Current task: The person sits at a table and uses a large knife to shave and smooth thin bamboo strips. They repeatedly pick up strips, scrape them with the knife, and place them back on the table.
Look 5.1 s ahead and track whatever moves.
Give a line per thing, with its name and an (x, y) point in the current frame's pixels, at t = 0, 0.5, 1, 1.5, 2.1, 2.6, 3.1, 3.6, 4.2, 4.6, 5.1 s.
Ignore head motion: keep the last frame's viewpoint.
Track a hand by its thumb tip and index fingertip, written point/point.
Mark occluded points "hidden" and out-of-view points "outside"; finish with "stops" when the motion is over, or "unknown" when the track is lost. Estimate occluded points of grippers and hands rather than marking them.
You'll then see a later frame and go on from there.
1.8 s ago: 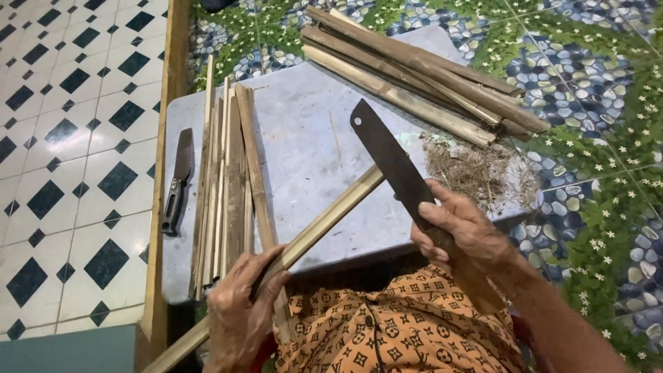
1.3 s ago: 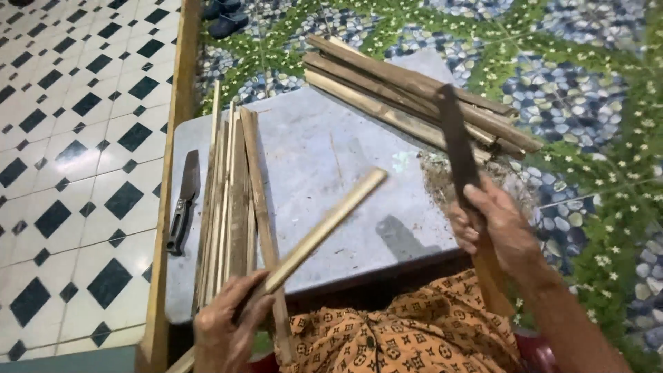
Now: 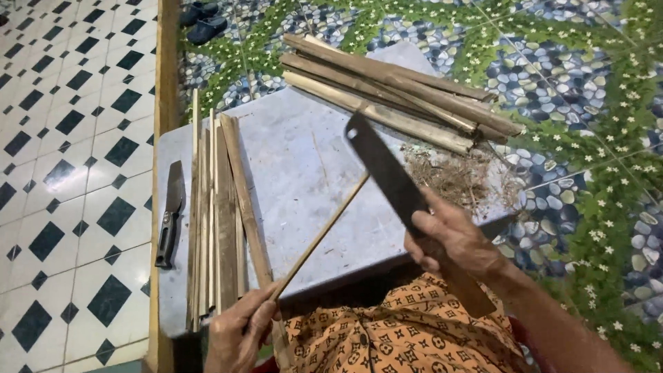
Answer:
large knife with wooden handle: (414, 212) (411, 239) (395, 297) (394, 319) (375, 337) (425, 277) (390, 305) (408, 285) (378, 323) (419, 251) (393, 292)
split bamboo strip: (290, 275) (301, 274) (329, 289) (325, 311) (314, 326) (293, 347) (305, 313) (292, 317) (315, 301) (303, 313) (311, 306)
left hand: (270, 304)/(275, 277) (283, 299)/(289, 274) (307, 315)/(319, 295) (306, 355)/(296, 328) (296, 368)/(290, 348) outside (288, 350)/(282, 319) (275, 343)/(276, 313) (303, 326)/(307, 312) (282, 352)/(288, 337) (297, 338)/(302, 320)
right hand: (420, 213)/(398, 196) (412, 240)/(397, 228) (384, 297)/(353, 272) (378, 313)/(350, 294) (364, 342)/(337, 327) (409, 269)/(389, 250) (377, 308)/(350, 291) (391, 271)/(371, 256) (357, 314)/(337, 314) (395, 238)/(380, 226) (367, 285)/(346, 278)

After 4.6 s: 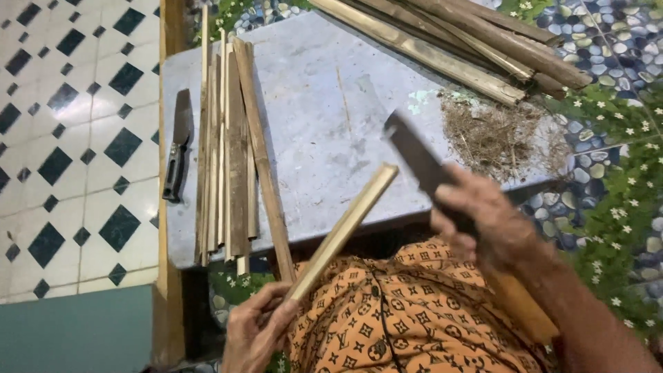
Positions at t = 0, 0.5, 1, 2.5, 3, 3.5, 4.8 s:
large knife with wooden handle: (459, 214) (422, 255) (422, 261) (404, 278) (404, 273) (444, 240) (446, 220)
split bamboo strip: (319, 264) (329, 259) (329, 267) (344, 240) (342, 250) (339, 257) (323, 247)
left hand: (296, 300)/(302, 285) (312, 288)/(317, 271) (309, 295)/(315, 279) (329, 266)/(323, 252) (331, 269)/(326, 253) (326, 278)/(323, 261) (293, 292)/(298, 281)
right hand: (434, 197)/(416, 183) (396, 245)/(371, 235) (407, 241)/(379, 227) (389, 274)/(357, 232) (389, 271)/(360, 230) (423, 228)/(402, 194) (429, 201)/(418, 167)

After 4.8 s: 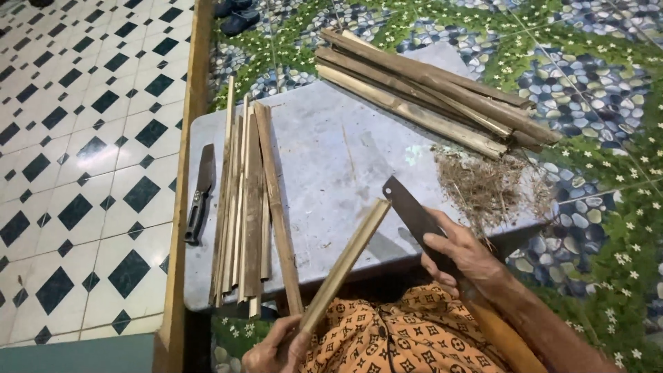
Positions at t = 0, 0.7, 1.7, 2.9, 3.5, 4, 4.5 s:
large knife with wooden handle: (445, 257) (435, 264) (444, 255) (465, 254) (445, 267) (440, 255) (411, 297)
split bamboo strip: (331, 285) (337, 291) (357, 304) (237, 198) (387, 161) (421, 156) (421, 162)
left hand: (304, 331)/(308, 319) (312, 331)/(313, 321) (320, 335)/(323, 315) (375, 227)/(337, 188) (360, 261)/(375, 241) (354, 287)/(367, 271) (343, 289)/(350, 285)
right hand: (428, 239)/(417, 209) (420, 248)/(420, 218) (429, 240)/(429, 210) (438, 233)/(440, 202) (429, 238)/(403, 200) (420, 234)/(398, 190) (397, 292)/(369, 242)

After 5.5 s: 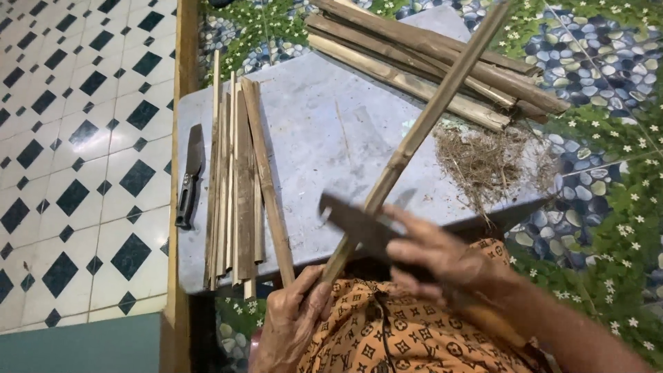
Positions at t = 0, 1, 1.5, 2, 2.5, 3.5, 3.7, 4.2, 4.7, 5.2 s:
large knife with wooden handle: (412, 261) (444, 226) (415, 256) (416, 254) (418, 262) (455, 220) (472, 204) (427, 236) stops
split bamboo strip: (399, 161) (385, 191) (382, 179) (378, 192) (364, 209) (340, 240) (338, 244) (332, 239) (342, 244) (343, 239)
left hand: (325, 285)/(333, 267) (324, 289)/(341, 282) (318, 288)/(335, 280) (311, 289)/(321, 274) (320, 279)/(327, 268) (314, 277)/(323, 266) (307, 282)/(317, 276) (307, 280)/(312, 266) (319, 280)/(328, 272) (320, 279)/(327, 272)
right hand: (390, 247)/(367, 208) (414, 207)/(397, 176) (391, 243)/(371, 207) (395, 246)/(371, 209) (397, 253)/(370, 214) (434, 189)/(419, 150) (453, 169)/(445, 134) (408, 204)/(400, 174) (402, 206)/(391, 178) (406, 203)/(396, 175)

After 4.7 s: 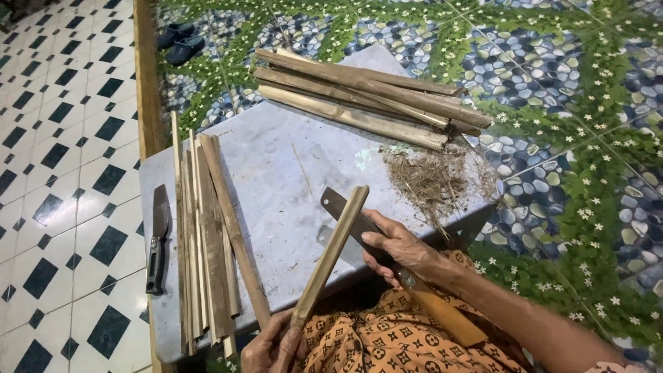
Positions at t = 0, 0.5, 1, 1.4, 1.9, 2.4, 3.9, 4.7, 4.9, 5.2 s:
large knife with wooden handle: (394, 262) (394, 261) (394, 260) (395, 252) (370, 313) (383, 289) (391, 277) (413, 248) (408, 241) (381, 267)
split bamboo strip: (316, 282) (317, 276) (310, 278) (304, 279) (301, 285) (304, 294) (304, 305) (288, 302) stops
left hand: (298, 323)/(307, 313) (299, 321)/(306, 313) (293, 322)/(297, 304) (289, 318)/(297, 310) (287, 317)/(295, 306) (287, 326)/(299, 308) (282, 341)/(288, 317) (276, 332)/(296, 304) (281, 330)/(301, 304) (280, 328)/(301, 300)
right hand: (363, 236)/(351, 209) (367, 232)/(356, 205) (368, 230)/(361, 204) (375, 217)/(367, 196) (342, 298)/(316, 258) (356, 278)/(331, 246) (368, 253)/(345, 240) (392, 216)/(370, 209) (392, 211)/(380, 216) (371, 241)/(362, 243)

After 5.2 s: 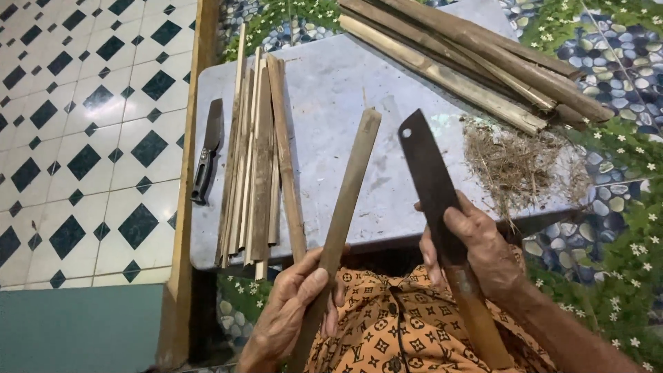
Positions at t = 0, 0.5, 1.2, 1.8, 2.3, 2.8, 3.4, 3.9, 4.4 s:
large knife with wooden handle: (449, 238) (401, 299) (417, 280) (424, 269) (425, 275) (417, 272) (429, 266) (496, 221) (406, 280)
split bamboo strip: (334, 247) (350, 248) (352, 252) (351, 254) (351, 255) (348, 247) (350, 257) (328, 275) (344, 237)
left hand: (327, 269)/(347, 248) (335, 272)/(341, 299) (327, 274)/(341, 249) (328, 276)/(343, 248) (328, 273)/(347, 250) (331, 275)/(343, 270) (333, 283)/(344, 275) (307, 296)/(318, 302) (326, 262)/(324, 246)
right hand: (447, 209)/(431, 209) (385, 287)/(364, 288) (401, 264)/(373, 259) (416, 239)/(391, 228) (417, 248)/(387, 245) (401, 254)/(375, 244) (414, 256)/(389, 253) (471, 199)/(450, 190) (393, 260)/(366, 253)

